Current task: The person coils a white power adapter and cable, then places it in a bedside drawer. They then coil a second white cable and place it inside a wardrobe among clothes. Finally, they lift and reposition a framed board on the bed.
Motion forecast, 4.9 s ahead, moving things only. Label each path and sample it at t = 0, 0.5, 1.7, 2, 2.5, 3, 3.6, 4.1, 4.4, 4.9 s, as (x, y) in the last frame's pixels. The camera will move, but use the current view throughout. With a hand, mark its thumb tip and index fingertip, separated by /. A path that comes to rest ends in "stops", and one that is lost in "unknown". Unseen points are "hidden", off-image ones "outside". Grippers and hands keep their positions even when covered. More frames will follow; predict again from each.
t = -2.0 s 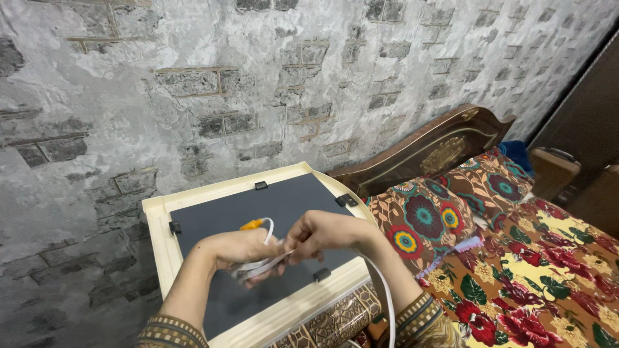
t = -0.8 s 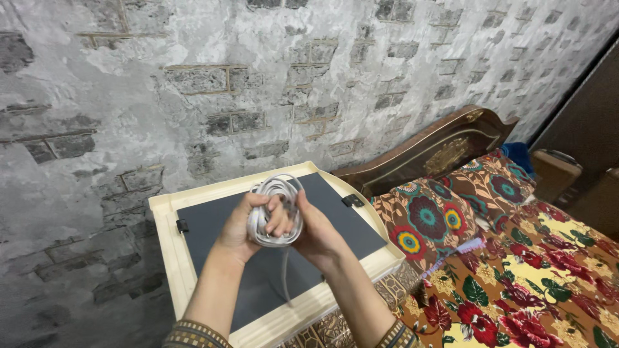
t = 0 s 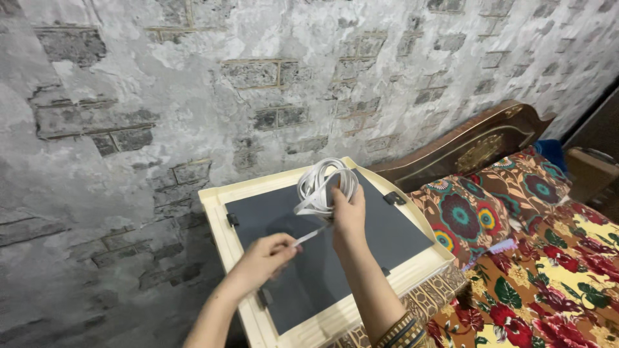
white cable with orange plug: (325, 189) (285, 221) outside outside hidden hidden hidden hidden hidden hidden
left hand: (298, 249)/(299, 253) (270, 218)/(256, 225) outside outside unknown
right hand: (333, 186)/(338, 178) (295, 219)/(297, 210) outside outside unknown

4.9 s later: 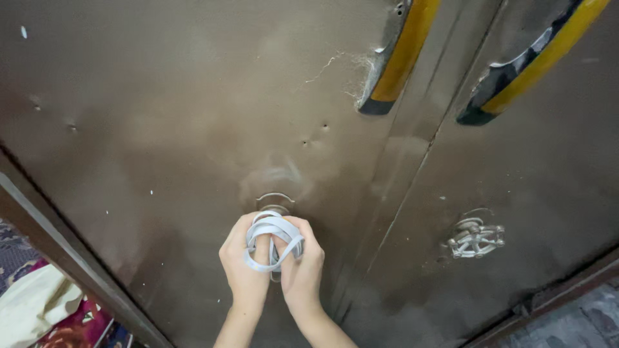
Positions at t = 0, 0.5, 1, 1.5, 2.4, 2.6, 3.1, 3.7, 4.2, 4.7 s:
white cable with orange plug: (274, 242) (275, 240) (283, 242) (277, 246) (350, 320) (356, 317) outside outside outside outside
brown metal wardrobe door: (232, 145) (233, 146) (244, 156) (253, 164) (270, 186) (240, 197) outside hidden hidden hidden
left hand: (268, 223)/(264, 217) (268, 221)/(268, 229) (275, 226)/(275, 234) (277, 229)/(274, 234) (331, 303)/(323, 284) (341, 313)/(333, 288) outside outside outside outside
right hand: (276, 233)/(281, 221) (288, 233)/(288, 215) (292, 234)/(295, 219) (296, 240)/(296, 222) (341, 309)/(349, 251) (344, 304)/(326, 269) (200, 336)/outside outside outside outside

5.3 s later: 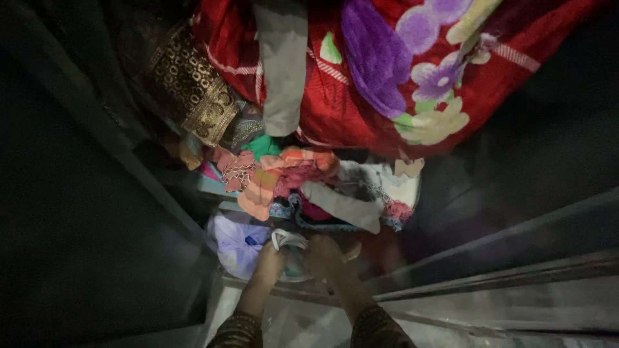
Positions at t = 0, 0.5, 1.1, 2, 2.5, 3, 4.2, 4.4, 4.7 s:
white cable with orange plug: (289, 246) (286, 230) (277, 263) (305, 237) (305, 252) (302, 261) (296, 266) (293, 257) (286, 251)
gray metal drawer: (295, 220) (285, 213) (283, 222) (299, 256) stops
left hand: (286, 247)/(288, 238) (283, 235)/(282, 227) (278, 270)/(279, 264) (305, 242)/(286, 225) (291, 227)/(274, 228) (304, 252)/(295, 226) (304, 260)/(284, 231) (301, 251)/(281, 226) (297, 251)/(282, 224)
right hand: (297, 250)/(310, 254) (291, 240)/(303, 240) (277, 276)/(300, 275) (303, 246)/(320, 236) (305, 270)/(318, 230) (299, 271)/(305, 230) (310, 262)/(309, 252) (305, 250)/(302, 245) (289, 270)/(293, 229)

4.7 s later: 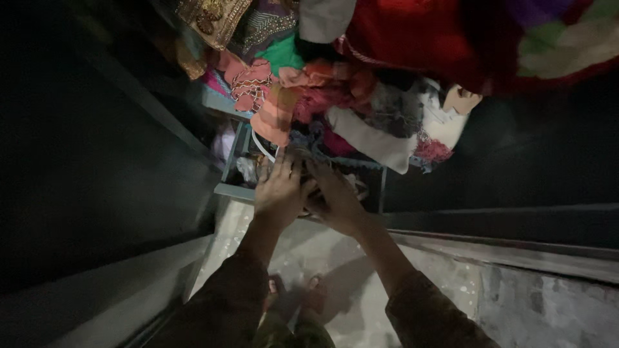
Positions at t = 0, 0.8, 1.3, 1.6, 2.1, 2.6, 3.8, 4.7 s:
brown metal wardrobe door: (92, 169) (92, 169) (92, 169) (92, 169) (92, 169) (92, 169) (181, 14) outside
gray metal drawer: (302, 184) (289, 168) (281, 171) (279, 169) (290, 161) (290, 161) hidden hidden
left hand: (313, 184)/(297, 157) (297, 192)/(295, 161) (281, 183)/(289, 165) (282, 184)/(290, 167) (278, 188)/(278, 162) (213, 233)/(207, 208) (145, 124)/(138, 124) (468, 75)/(440, 20)
right hand: (304, 202)/(309, 161) (303, 194)/(298, 151) (289, 178)/(293, 148) (290, 180)/(292, 152) (274, 173)/(264, 141) (201, 226)/(156, 202) (116, 120)/(120, 110) (445, 69)/(442, 33)

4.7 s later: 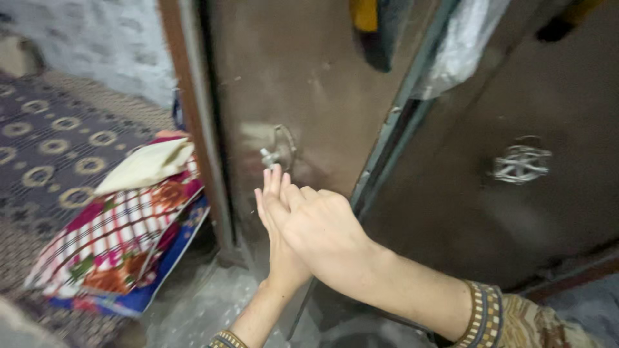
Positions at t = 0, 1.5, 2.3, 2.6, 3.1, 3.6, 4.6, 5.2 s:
brown metal wardrobe door: (309, 106) (314, 89) (322, 101) (322, 101) hidden hidden hidden hidden
left hand: (329, 219)/(286, 176) (359, 164)/(344, 116) (369, 156)/(374, 120) (411, 182)/(431, 141) (572, 334)/outside outside outside outside
right hand: (288, 227)/(276, 196) (352, 110)/(358, 82) (369, 120)/(372, 95) (426, 138)/(426, 117) (591, 303)/(599, 282) outside unknown

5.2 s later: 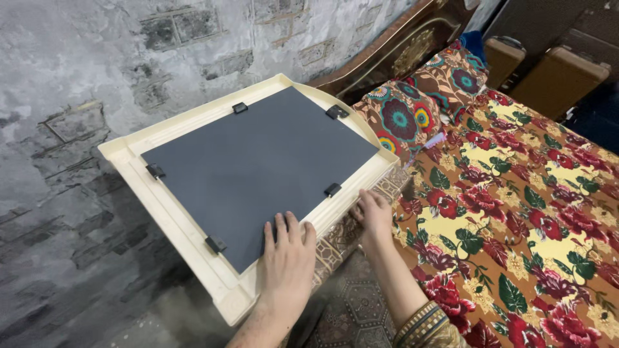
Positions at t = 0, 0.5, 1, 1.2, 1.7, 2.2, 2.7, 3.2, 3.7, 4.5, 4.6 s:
cream-framed board with dark gray panel: (261, 172) (258, 173) (264, 174) (265, 173) (263, 169) (257, 165) (254, 167) (258, 163) (255, 148) (259, 140) (262, 137)
left hand: (299, 256)/(303, 218) (314, 246)/(319, 213) (316, 245)/(324, 208) (318, 247)/(325, 210) (307, 234)/(320, 206) (308, 231)/(315, 208) (311, 230)/(318, 207) (315, 224)/(323, 195) (328, 174)/(331, 143) (324, 172)/(322, 143) (328, 170)/(326, 140)
right hand: (364, 190)/(365, 188) (363, 176)/(386, 170) (370, 162)/(384, 155) (370, 163)/(386, 157) (369, 165)/(385, 155) (348, 182)/(335, 191) (350, 195)/(332, 194) (354, 182)/(335, 184) (349, 162)/(332, 158) (287, 163)/(289, 147) (287, 162)/(288, 146)

